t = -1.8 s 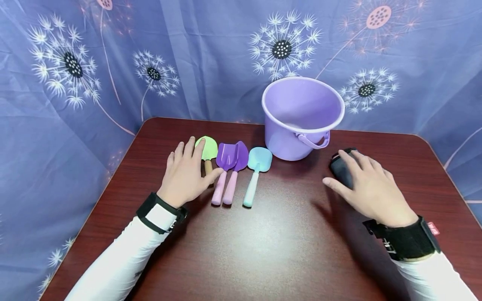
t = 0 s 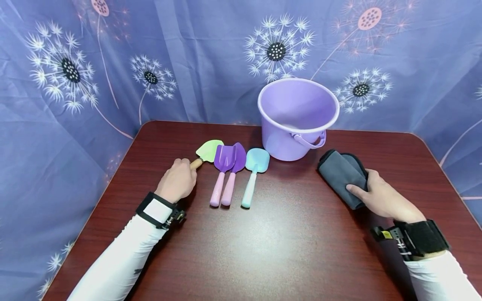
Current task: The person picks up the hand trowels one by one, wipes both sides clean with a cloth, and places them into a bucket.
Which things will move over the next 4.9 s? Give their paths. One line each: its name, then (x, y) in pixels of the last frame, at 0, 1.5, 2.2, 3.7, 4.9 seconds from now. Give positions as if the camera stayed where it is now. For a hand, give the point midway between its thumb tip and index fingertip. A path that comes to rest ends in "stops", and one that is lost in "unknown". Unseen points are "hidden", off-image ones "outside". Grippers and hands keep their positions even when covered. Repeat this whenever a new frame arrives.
green trowel with wooden handle: (202, 159) (222, 164) (257, 179) (262, 171) (268, 179)
grey and pink cloth: (345, 178) (318, 171) (283, 169) (295, 162) (297, 150)
left hand: (193, 171) (203, 172) (239, 186) (238, 179) (245, 186)
right hand: (358, 180) (337, 183) (300, 175) (318, 161) (312, 164)

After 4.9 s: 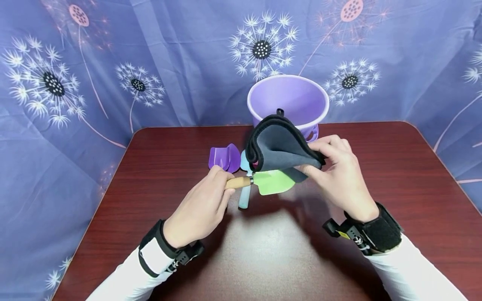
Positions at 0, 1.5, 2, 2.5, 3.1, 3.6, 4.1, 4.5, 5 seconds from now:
green trowel with wooden handle: (256, 180) (247, 174) (256, 180) (259, 179) (258, 176) (254, 172) (251, 168) (248, 170) (256, 170)
grey and pink cloth: (281, 149) (274, 166) (270, 165) (266, 164) (278, 154) (286, 147) (282, 160) (271, 173) (262, 173)
left hand: (237, 188) (232, 182) (239, 186) (245, 185) (241, 185) (234, 181) (231, 178) (232, 179) (233, 181)
right hand: (302, 160) (298, 168) (285, 177) (277, 175) (296, 167) (312, 157) (312, 158) (295, 172) (281, 182)

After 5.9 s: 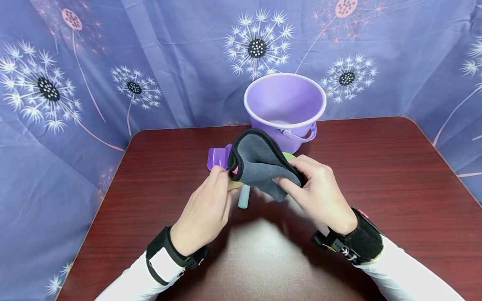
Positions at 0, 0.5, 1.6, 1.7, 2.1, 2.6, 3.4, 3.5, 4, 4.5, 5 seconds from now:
green trowel with wooden handle: (254, 176) (252, 172) (256, 177) (256, 177) (258, 183) (259, 187) (260, 186) (260, 186) (254, 181) stops
grey and pink cloth: (262, 164) (274, 151) (288, 132) (285, 135) (272, 146) (257, 165) (268, 155) (277, 150) (297, 130) (292, 131) (272, 144)
left hand: (235, 186) (233, 183) (234, 195) (234, 196) (236, 201) (239, 206) (239, 205) (239, 205) (233, 202) stops
right hand: (280, 175) (294, 162) (311, 148) (308, 151) (298, 160) (284, 174) (287, 172) (289, 167) (310, 149) (314, 147) (300, 159)

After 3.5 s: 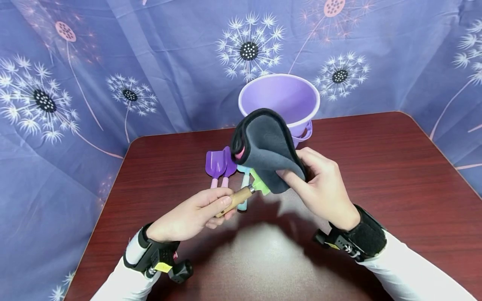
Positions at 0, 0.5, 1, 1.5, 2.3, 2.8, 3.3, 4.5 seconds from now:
green trowel with wooden handle: (255, 186) (248, 182) (247, 179) (248, 178) (242, 183) (241, 179) (238, 178) (248, 182)
grey and pink cloth: (269, 150) (288, 130) (283, 131) (264, 145) (248, 171) (244, 178) (263, 162) (290, 130)
left hand: (235, 207) (228, 204) (226, 203) (228, 202) (226, 201) (221, 197) (226, 194) (230, 205)
right hand: (282, 167) (302, 149) (305, 146) (292, 158) (275, 180) (274, 182) (288, 166) (308, 147)

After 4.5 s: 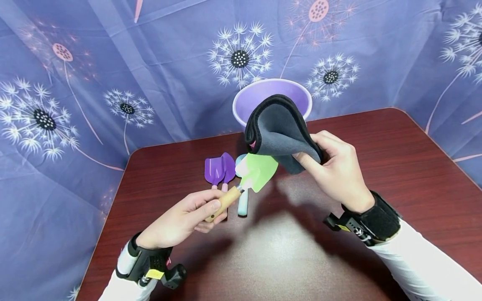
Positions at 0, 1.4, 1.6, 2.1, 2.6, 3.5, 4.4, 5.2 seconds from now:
green trowel with wooden handle: (242, 186) (251, 192) (250, 193) (248, 194) (252, 194) (249, 192) (247, 186) (239, 180)
grey and pink cloth: (281, 133) (252, 162) (248, 168) (242, 179) (249, 173) (271, 143) (268, 143) (251, 163)
left hand: (226, 209) (236, 217) (238, 216) (236, 219) (237, 221) (235, 218) (231, 214) (232, 205)
right hand: (299, 149) (276, 172) (272, 177) (266, 186) (276, 175) (294, 155) (291, 156) (273, 177)

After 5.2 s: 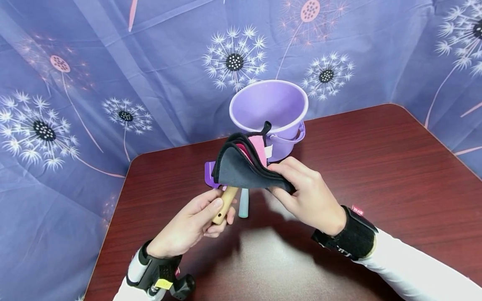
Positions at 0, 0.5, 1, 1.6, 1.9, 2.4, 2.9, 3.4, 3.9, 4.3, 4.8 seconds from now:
green trowel with wooden handle: (236, 182) (237, 186) (241, 190) (244, 195) (241, 195) (232, 194) (204, 180) (199, 121) (231, 106) (248, 117) (245, 119)
grey and pink cloth: (247, 165) (242, 172) (243, 174) (257, 164) (262, 155) (270, 139) (281, 138) (275, 183) (271, 199) (270, 203) (270, 205)
left hand: (230, 207) (232, 210) (234, 220) (229, 220) (226, 220) (215, 215) (190, 199) (188, 139) (220, 106) (245, 110) (250, 112)
right hand: (269, 178) (267, 184) (268, 183) (280, 166) (286, 160) (293, 150) (305, 149) (298, 178) (291, 192) (290, 196) (290, 197)

